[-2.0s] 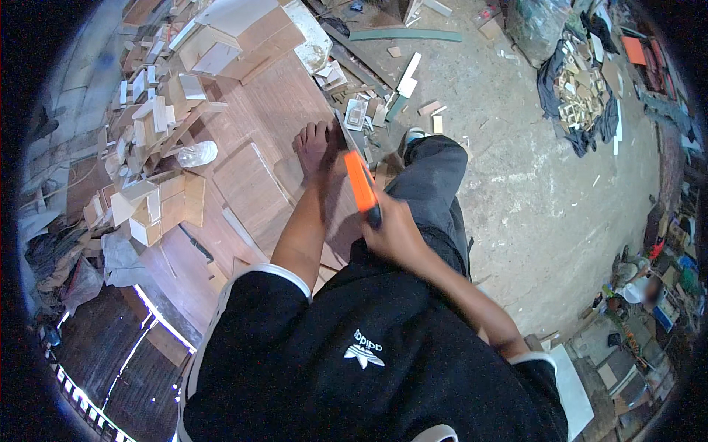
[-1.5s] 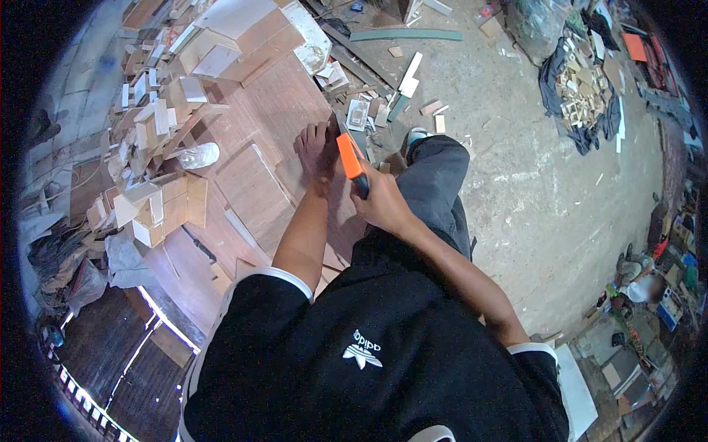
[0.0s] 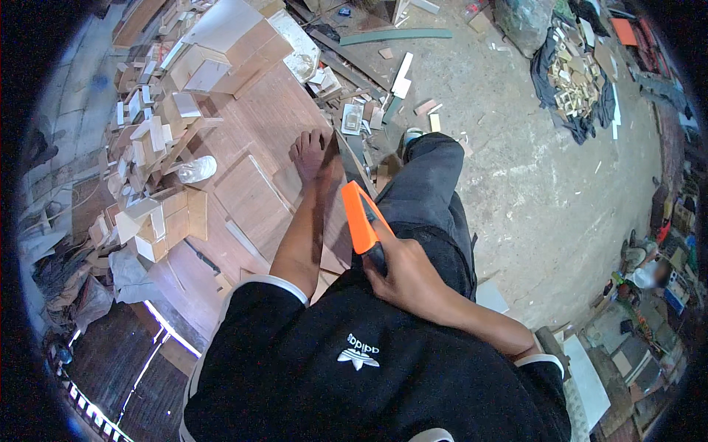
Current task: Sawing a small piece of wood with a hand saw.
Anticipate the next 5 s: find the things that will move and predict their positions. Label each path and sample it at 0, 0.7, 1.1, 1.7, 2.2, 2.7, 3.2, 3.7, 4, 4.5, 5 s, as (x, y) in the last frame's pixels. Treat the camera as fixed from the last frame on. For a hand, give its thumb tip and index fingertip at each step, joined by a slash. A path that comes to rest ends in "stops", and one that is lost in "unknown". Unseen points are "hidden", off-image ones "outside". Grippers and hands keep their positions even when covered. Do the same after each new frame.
hand saw with orange and black handle: (353, 199) (341, 162) (368, 225) (320, 107) (329, 143) (339, 156) (343, 159) (332, 126) (436, 119) (393, 137) (406, 114)
small rectangular plywood piece: (325, 148) (325, 148) (325, 148) (325, 148) (325, 148) (325, 148) (325, 148) (325, 148) (317, 159) (319, 168) (330, 155)
left hand: (332, 138)/(323, 134) (328, 136)/(322, 131) (329, 144)/(324, 133) (329, 136)/(321, 129) (327, 139)/(320, 136) (324, 135)/(318, 133) (328, 135)/(321, 130) (333, 132)/(323, 130) (325, 130)/(319, 130) (334, 182)/(318, 136) (339, 175)/(325, 134)
right hand: (363, 262)/(367, 228) (359, 210)/(355, 187) (380, 302)/(386, 261) (308, 136)/(323, 128) (330, 181)/(332, 157) (351, 206)/(350, 188) (355, 203)/(354, 189) (321, 164)/(327, 143) (494, 152)/(484, 106) (394, 163)/(397, 154) (403, 143)/(409, 137)

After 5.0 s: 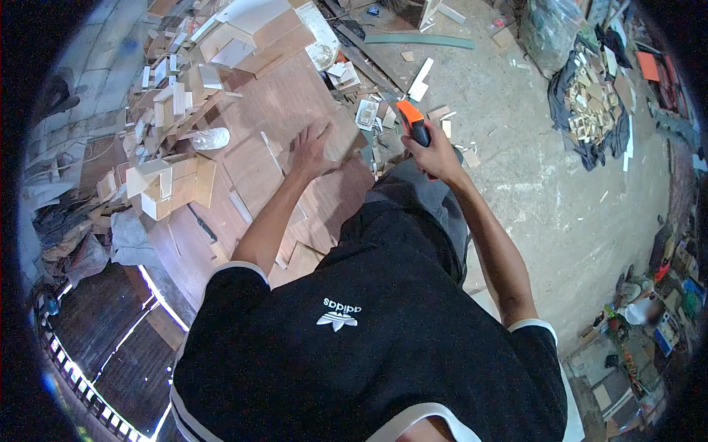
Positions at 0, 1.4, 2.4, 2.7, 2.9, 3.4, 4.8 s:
hand saw with orange and black handle: (408, 112) (475, 141) (508, 146) (511, 138) (520, 130) (498, 106) (460, 128)
small rectangular plywood piece: (333, 140) (587, 389) (573, 406) (596, 412) (590, 356) (594, 358) (455, 300)
left hand: (342, 164)/(333, 123) (423, 235)/(430, 168) (459, 232)/(463, 164) (425, 211)/(340, 178) (407, 205)/(371, 179) (418, 205)/(402, 198) (347, 186)/(357, 180)
right hand: (402, 138)/(409, 134) (474, 179)/(473, 171) (496, 178)/(500, 180) (503, 168)/(506, 172) (510, 159)/(513, 164) (492, 131)/(496, 137) (466, 175)/(462, 161)

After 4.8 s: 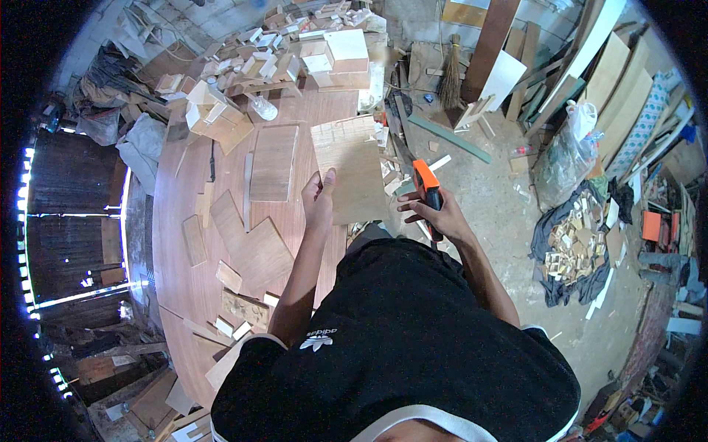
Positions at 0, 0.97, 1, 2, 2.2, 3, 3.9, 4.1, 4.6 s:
hand saw with orange and black handle: (421, 169) (416, 177) (416, 177) (409, 180) (403, 187) (425, 190) (387, 195) (386, 177) (363, 151)
small rectangular plywood piece: (351, 170) (356, 169) (356, 170) (375, 184) (378, 186) (354, 190) (334, 166) (337, 169) (332, 160)
left hand: (331, 170)/(340, 175) (336, 167)/(344, 173) (336, 167)/(344, 174) (368, 179)/(379, 174) (377, 184)/(387, 178) (343, 167)/(351, 157) (343, 168)/(347, 145) (340, 190)/(353, 154) (334, 167)/(328, 142)
right hand: (412, 203)/(414, 194) (401, 209)/(405, 201) (401, 209)/(404, 201) (392, 208)/(399, 200) (385, 211)/(392, 202) (411, 202)/(409, 201) (379, 220)/(385, 213) (374, 202)/(381, 197) (355, 187)/(359, 170)

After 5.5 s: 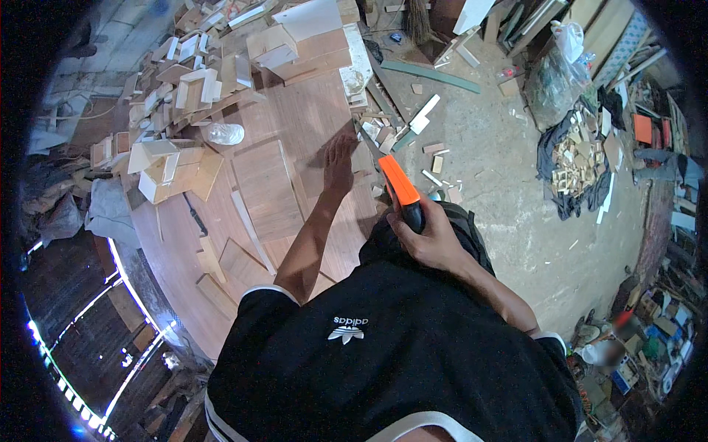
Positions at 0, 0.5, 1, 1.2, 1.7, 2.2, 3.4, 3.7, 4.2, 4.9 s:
hand saw with orange and black handle: (393, 170) (386, 177) (384, 183) (380, 185) (378, 175) (376, 206) (375, 183) (375, 177) (376, 186) (371, 174)
right hand: (390, 219)/(396, 210) (384, 227)/(386, 216) (381, 234)/(384, 219) (377, 241)/(379, 224) (366, 218)/(379, 199) (371, 260)/(378, 236) (372, 233)/(374, 204) (374, 220)/(375, 197) (374, 229)/(376, 202) (373, 219)/(372, 193)

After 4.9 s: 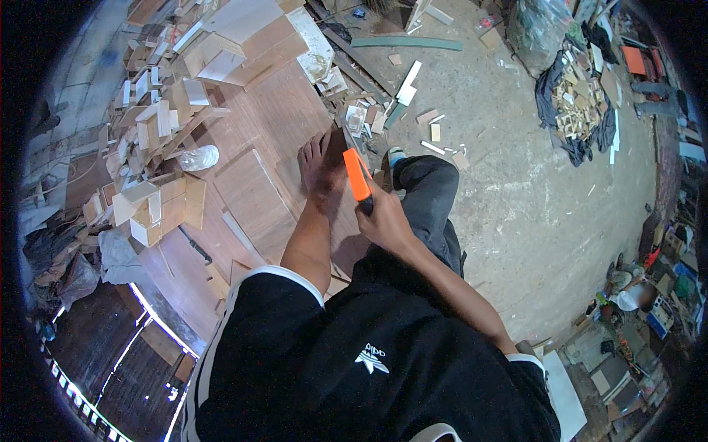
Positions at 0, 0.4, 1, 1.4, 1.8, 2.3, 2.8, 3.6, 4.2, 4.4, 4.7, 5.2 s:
hand saw with orange and black handle: (353, 165) (357, 175) (362, 179) (364, 179) (363, 167) (356, 186) (366, 212) (367, 199) (357, 175) (366, 188) (368, 201) (358, 165)
right hand: (367, 213)/(360, 185) (369, 222)/(364, 197) (374, 226)/(368, 200) (371, 227)/(367, 200) (372, 221)/(367, 188) (367, 242)/(365, 214) (376, 262)/(374, 230) (377, 243)/(371, 215) (371, 227)/(365, 201) (376, 240)/(370, 211) (376, 250)/(368, 215) (367, 219)/(362, 185)

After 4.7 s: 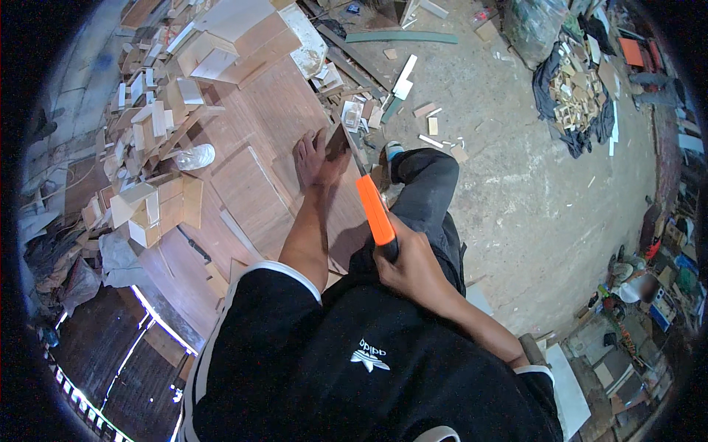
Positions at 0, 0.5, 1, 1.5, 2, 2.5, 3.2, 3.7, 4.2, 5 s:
hand saw with orange and black handle: (368, 192) (358, 157) (357, 178) (361, 188) (355, 144) (357, 175) (364, 197) (368, 184) (356, 165) (361, 178)
right hand: (376, 242)/(369, 206) (368, 211)/(362, 177) (371, 230)/(366, 198) (369, 232)/(367, 207) (363, 193)/(361, 173) (365, 227)/(360, 193) (368, 253)/(376, 215) (374, 231)/(373, 197) (365, 210)/(364, 175) (369, 227)/(366, 188)

